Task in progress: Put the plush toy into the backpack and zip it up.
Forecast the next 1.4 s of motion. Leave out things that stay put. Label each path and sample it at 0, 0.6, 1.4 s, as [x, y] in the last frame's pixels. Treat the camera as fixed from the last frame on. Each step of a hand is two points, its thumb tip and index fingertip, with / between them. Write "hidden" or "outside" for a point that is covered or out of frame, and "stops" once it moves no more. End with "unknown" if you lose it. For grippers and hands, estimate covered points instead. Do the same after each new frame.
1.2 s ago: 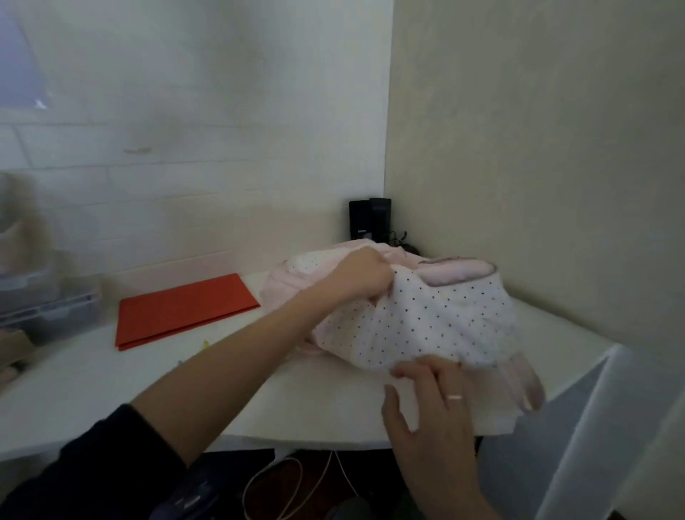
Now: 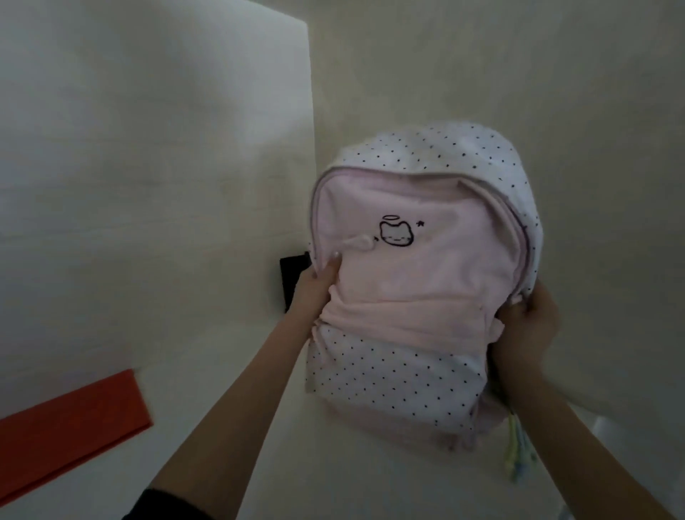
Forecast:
pink and white polka-dot backpack: [415, 287] [457, 318] [455, 304]
left hand: [341, 249]/[342, 258] [412, 326]/[382, 290] [419, 334]/[394, 300]
right hand: [511, 295]/[499, 293] [525, 313]/[543, 280] [432, 318]/[426, 283]

